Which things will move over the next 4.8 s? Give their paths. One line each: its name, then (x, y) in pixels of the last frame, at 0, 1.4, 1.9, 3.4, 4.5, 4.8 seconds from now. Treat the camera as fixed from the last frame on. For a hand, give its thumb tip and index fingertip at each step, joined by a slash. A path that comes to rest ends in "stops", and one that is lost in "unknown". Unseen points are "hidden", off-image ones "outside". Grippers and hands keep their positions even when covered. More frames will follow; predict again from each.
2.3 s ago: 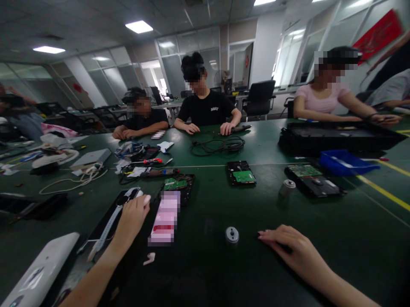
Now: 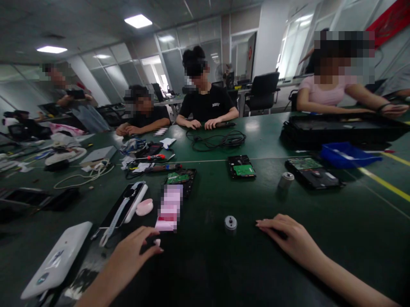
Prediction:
pink oval earbud case: (145, 207) (143, 210) (147, 205) (141, 215) stops
pink wireless earbud: (157, 243) (137, 206) hidden hidden hidden hidden
left hand: (157, 243)/(157, 235) (135, 209)/(149, 198) (149, 206)/(147, 197) (231, 239)/(220, 206) (237, 241)/(234, 212) (227, 241)/(230, 211)
right hand: (265, 229)/(256, 225) (265, 229)/(256, 225) (265, 229)/(255, 225) (249, 215)/(245, 212) (232, 223)/(231, 223) (232, 242)/(232, 214)

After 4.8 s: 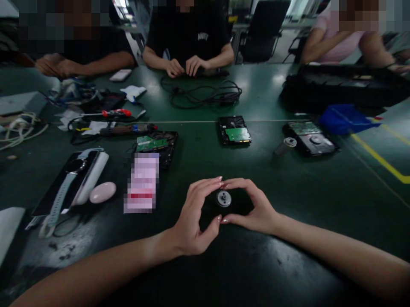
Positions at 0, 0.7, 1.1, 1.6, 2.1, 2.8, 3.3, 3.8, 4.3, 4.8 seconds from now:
left hand: (218, 218)/(225, 187) (228, 205)/(229, 196) (227, 203)/(232, 201) (194, 185)/(195, 176) (182, 219)/(188, 201) (179, 196)/(182, 200) (175, 195)/(180, 197) (179, 194)/(176, 197) (222, 201)/(230, 210) (232, 225)/(229, 180)
right hand: (224, 219)/(226, 189) (221, 215)/(228, 201) (221, 216)/(228, 203) (220, 218)/(225, 201) (220, 218)/(224, 200) (220, 218)/(224, 201) (220, 219)/(224, 201) (220, 219)/(224, 200) (219, 220)/(222, 200) (228, 218)/(225, 194)

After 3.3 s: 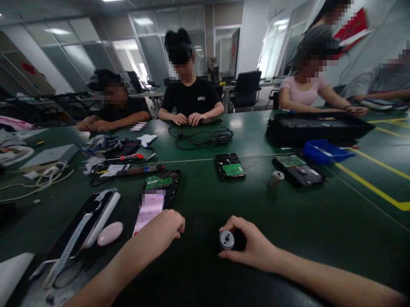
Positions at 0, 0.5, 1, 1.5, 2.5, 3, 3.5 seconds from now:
left hand: (178, 233)/(183, 236) (182, 232)/(179, 236) (222, 238)/(231, 248) (234, 267)/(228, 215) (227, 246)/(229, 230) (227, 245)/(229, 227) (228, 246)/(229, 233)
right hand: (223, 259)/(226, 238) (223, 260)/(226, 237) (222, 261)/(223, 237) (230, 257)/(225, 230) (259, 228)/(253, 224) (265, 230)/(263, 230) (224, 234)/(232, 239)

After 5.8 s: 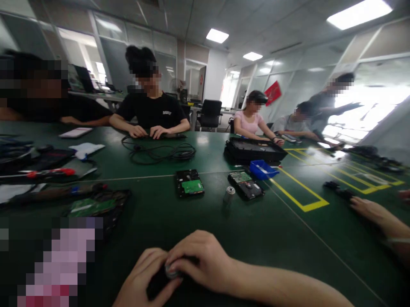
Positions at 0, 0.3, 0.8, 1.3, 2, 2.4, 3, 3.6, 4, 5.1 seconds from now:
small cylindrical motor with silver top: (172, 269) (174, 270) (174, 266) (176, 267) (176, 266) stops
left hand: (176, 276)/(179, 268) (180, 281)/(179, 268) (181, 280)/(181, 263) (180, 280)/(183, 253) (180, 280)/(182, 259) (181, 280)/(182, 259) (179, 279)/(183, 255) (179, 277)/(183, 254) (181, 277)/(182, 262) (181, 279)/(183, 254)
right hand: (171, 271)/(166, 270) (174, 269)/(168, 268) (173, 270)/(173, 265) (221, 253)/(216, 251) (184, 261)/(176, 259) (181, 257)/(180, 260) (204, 252)/(200, 248) (203, 252)/(198, 250) (177, 266)/(171, 264) (221, 262)/(214, 252)

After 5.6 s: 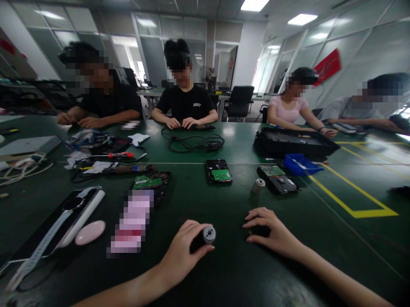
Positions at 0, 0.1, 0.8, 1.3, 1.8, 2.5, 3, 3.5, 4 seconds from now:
left hand: (211, 245)/(213, 227) (210, 246)/(213, 228) (211, 246)/(213, 232) (210, 246)/(212, 234) (211, 246)/(212, 233) (207, 239)/(208, 226) (204, 226)/(208, 224) (177, 239)/(182, 226) (198, 231)/(202, 225)
right hand: (248, 239)/(244, 228) (249, 235)/(247, 232) (218, 234)/(209, 229) (214, 234)/(202, 233) (212, 233)/(204, 233) (212, 246)/(208, 222) (209, 248)/(205, 229) stops

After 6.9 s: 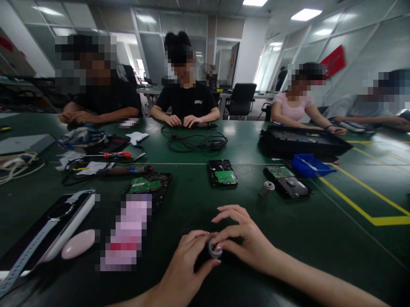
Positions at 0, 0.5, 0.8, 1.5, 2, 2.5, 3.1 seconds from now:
right hand: (217, 245)/(212, 244) (213, 249)/(220, 246) (216, 250)/(211, 245) (247, 238)/(242, 236) (264, 246)/(259, 244) (216, 248)/(213, 244) (212, 251)/(216, 244)

